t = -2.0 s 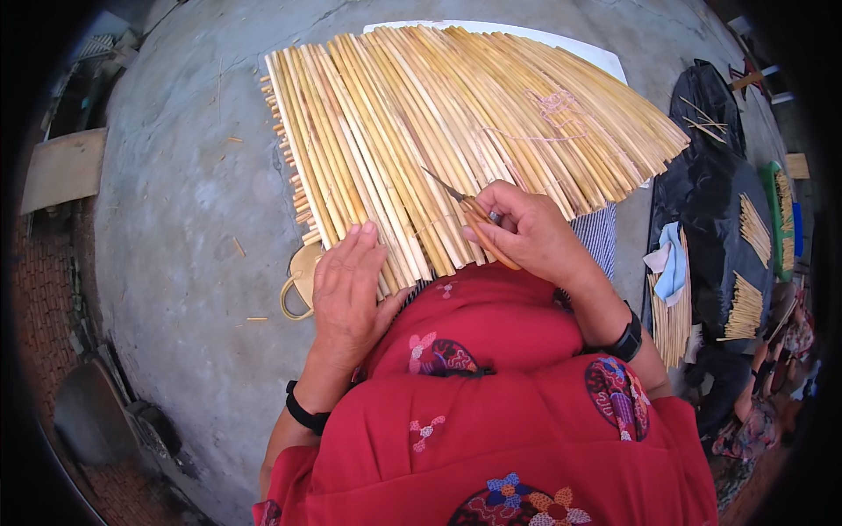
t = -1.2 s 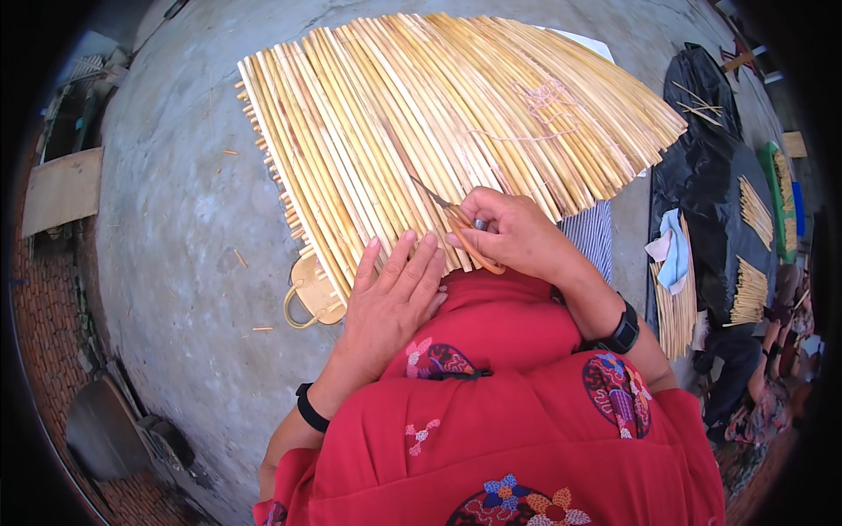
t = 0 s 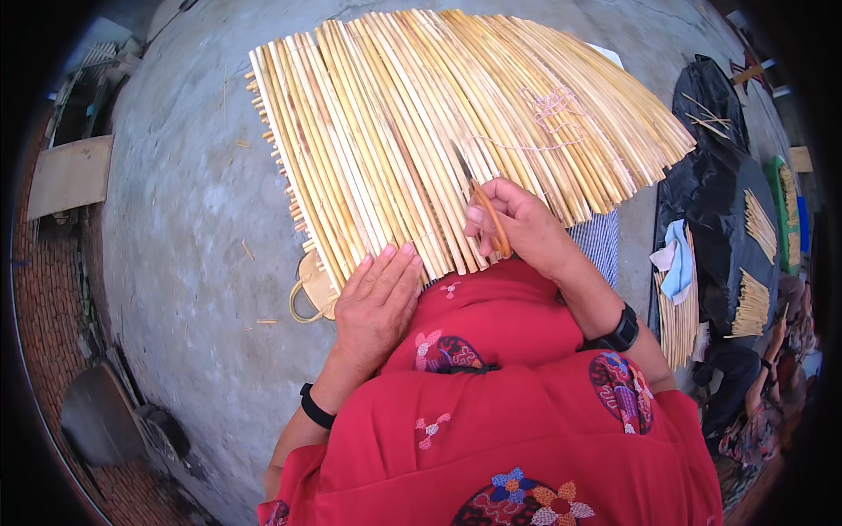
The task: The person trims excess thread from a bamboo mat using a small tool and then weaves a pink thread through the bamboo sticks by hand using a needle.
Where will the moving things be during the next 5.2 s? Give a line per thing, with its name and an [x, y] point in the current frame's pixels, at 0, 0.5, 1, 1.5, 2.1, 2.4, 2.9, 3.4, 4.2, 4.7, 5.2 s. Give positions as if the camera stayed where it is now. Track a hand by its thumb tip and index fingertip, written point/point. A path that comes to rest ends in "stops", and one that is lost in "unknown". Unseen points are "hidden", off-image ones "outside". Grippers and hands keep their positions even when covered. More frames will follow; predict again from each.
small orange-handled scissors: [480, 200] [490, 182] [500, 172] [460, 194] [480, 158] [443, 186] [439, 195] [439, 194] [434, 189] [432, 193] [429, 195]
left hand: [415, 287]/[415, 259] [478, 271]/[485, 218] [468, 276]/[467, 233] [480, 294]/[470, 231] [474, 291]/[472, 231] [457, 289]/[468, 251] [430, 308]/[440, 273] [429, 293]/[437, 265] [289, 291]/[286, 280] [403, 253]/[400, 245] [400, 244]/[394, 243]
right hand: [461, 214]/[466, 212] [469, 191]/[470, 202] [484, 176]/[484, 179] [458, 213]/[462, 196] [474, 178]/[484, 155] [453, 199]/[452, 173] [453, 205]/[448, 181] [453, 204]/[448, 180] [446, 203]/[447, 179] [446, 205]/[445, 184] [449, 208]/[447, 186]

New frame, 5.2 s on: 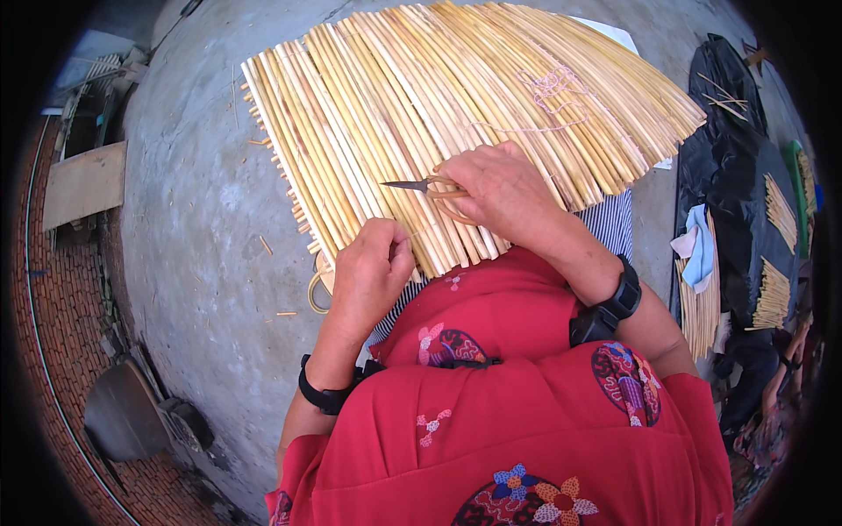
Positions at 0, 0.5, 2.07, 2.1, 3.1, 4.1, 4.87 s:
small orange-handled scissors: [430, 187] [430, 187] [432, 199] [431, 198] [521, 134] [465, 146] [477, 160]
left hand: [402, 238]/[396, 237] [403, 230]/[404, 226] [454, 288]/[455, 234] [453, 288]/[455, 235] [467, 263]/[478, 220] [472, 271]/[475, 213] [476, 275]/[481, 219]
right hand: [451, 200]/[448, 177] [452, 203]/[449, 178] [448, 211]/[444, 186] [449, 211]/[444, 187] [490, 151]/[498, 133] [466, 163]/[472, 140] [477, 175]/[483, 147]

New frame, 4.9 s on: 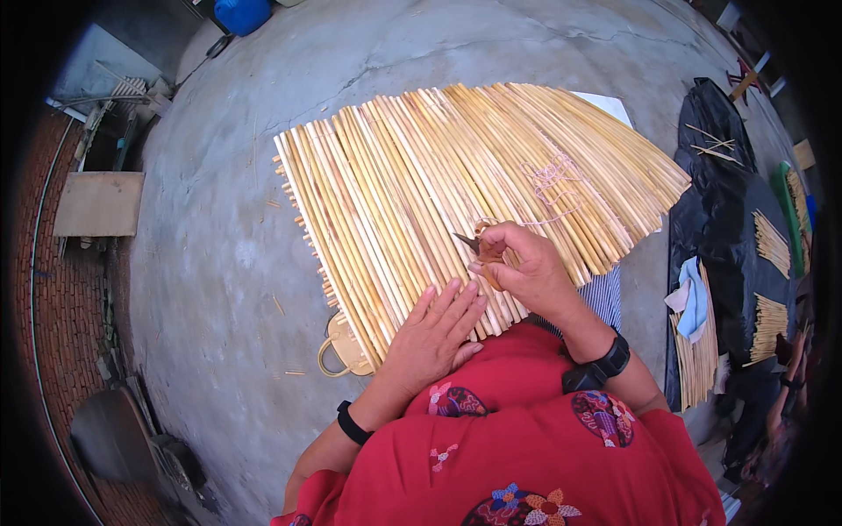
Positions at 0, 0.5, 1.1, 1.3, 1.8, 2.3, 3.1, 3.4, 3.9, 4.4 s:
bamboo stick mat: [463, 208] [498, 200] [491, 196] [486, 196] [503, 189] [508, 188] [516, 187] [517, 188] [516, 188] [517, 200]
small orange-handled scissors: [482, 251] [638, 279] hidden hidden hidden hidden hidden hidden hidden hidden
left hand: [479, 347]/[484, 299] [448, 340]/[450, 297] [453, 352]/[461, 306] [452, 353]/[458, 307] [440, 336]/[444, 291] [374, 233]/[356, 205] [385, 180]/[367, 151] [380, 175]/[365, 146] [366, 178]/[349, 153] [312, 213]/[324, 218]
right hand: [481, 264]/[486, 240] [642, 268]/[642, 273] [624, 216]/[628, 214] [671, 209]/[653, 197] [658, 236]/[653, 223] [664, 260]/[660, 246] [662, 278]/[654, 261] [664, 270]/[656, 253] [665, 267]/[660, 252] [673, 239]/[667, 225]

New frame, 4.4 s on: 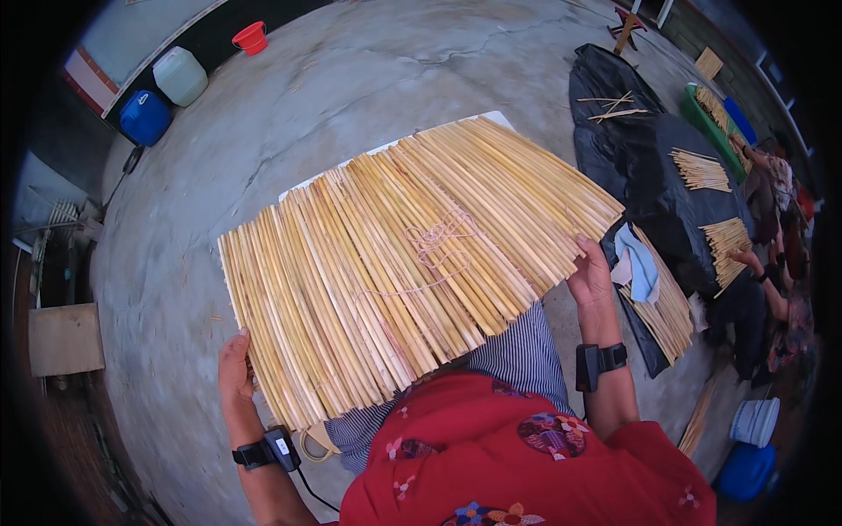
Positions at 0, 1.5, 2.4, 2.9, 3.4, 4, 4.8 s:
bamboo stick mat: [408, 263] [399, 220] [397, 206] [397, 210] [390, 214] [390, 214] [397, 211]
left hand: [241, 327]/[254, 328] [292, 289]/[284, 285] [341, 239]/[324, 216] [385, 251]/[376, 221] [394, 265]/[389, 232] [396, 268]/[390, 235] [394, 270]/[389, 239]
right hand: [579, 233]/[572, 219] [528, 232]/[532, 222] [484, 184]/[485, 165] unknown

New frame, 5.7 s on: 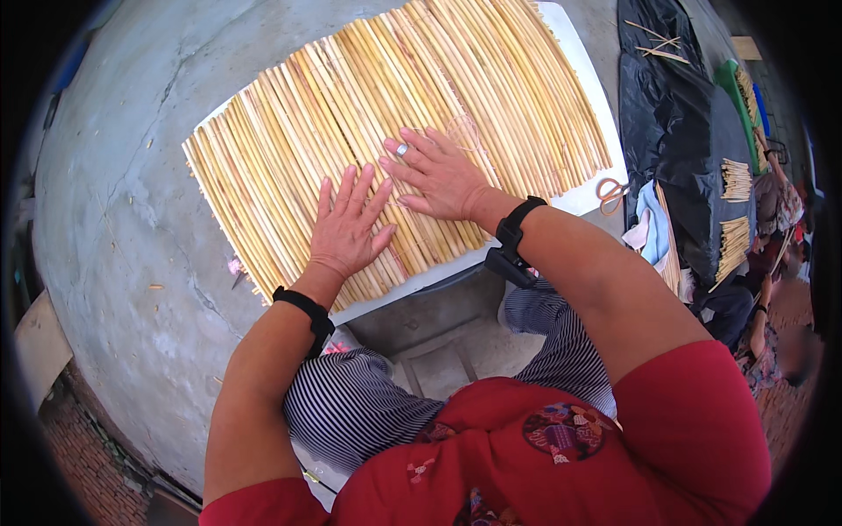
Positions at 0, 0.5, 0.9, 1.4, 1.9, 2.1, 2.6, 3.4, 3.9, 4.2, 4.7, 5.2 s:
bamboo stick mat: [401, 145] [399, 141] [406, 139] [401, 142] [394, 153] [396, 153] [387, 152] [378, 154] [369, 149] [370, 152] [374, 152] [386, 148]
pink thread: [460, 134] [460, 134] [460, 134] [460, 134] [434, 152] [441, 145] stops
left hand: [391, 223]/[390, 178] [383, 226]/[380, 180] [385, 222]/[385, 177] [386, 218]/[385, 174] [392, 220]/[389, 175] [391, 214]/[389, 172] [385, 213]/[382, 170] [366, 196]/[351, 160] [374, 204]/[365, 168] [376, 211]/[369, 170] [346, 233]/[336, 187] unknown
right hand: [400, 197]/[382, 156] [378, 213]/[368, 167] [374, 223]/[367, 179] [376, 219]/[367, 181] [453, 148]/[439, 129] [434, 159]/[430, 141] [362, 227]/[365, 180] [372, 301]/[348, 276] [371, 324]/[332, 300] [367, 318]/[333, 297] [368, 316]/[329, 299] [369, 315]/[326, 300]

